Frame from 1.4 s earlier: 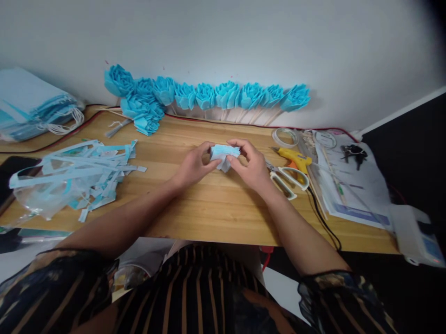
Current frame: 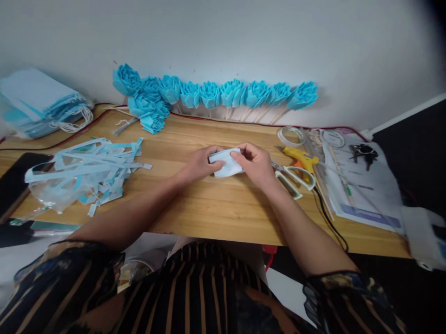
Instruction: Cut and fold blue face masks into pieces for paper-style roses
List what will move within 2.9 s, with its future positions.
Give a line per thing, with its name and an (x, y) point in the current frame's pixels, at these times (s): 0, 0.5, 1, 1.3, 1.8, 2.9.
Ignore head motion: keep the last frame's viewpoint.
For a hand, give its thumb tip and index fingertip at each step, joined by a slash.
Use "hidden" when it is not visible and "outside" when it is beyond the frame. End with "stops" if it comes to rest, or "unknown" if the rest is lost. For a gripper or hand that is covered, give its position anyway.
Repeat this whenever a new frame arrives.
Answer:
white-handled scissors: (289, 175) (289, 175) (289, 175) (289, 175) (286, 176) (266, 179)
left hand: (224, 164)/(224, 157) (212, 166)/(219, 144) (226, 170)/(229, 173) stops
right hand: (231, 153)/(231, 154) (230, 160)/(229, 154) (229, 163)/(225, 153) (261, 151)/(256, 142) (285, 183)/(286, 171) (311, 180)/(316, 168)

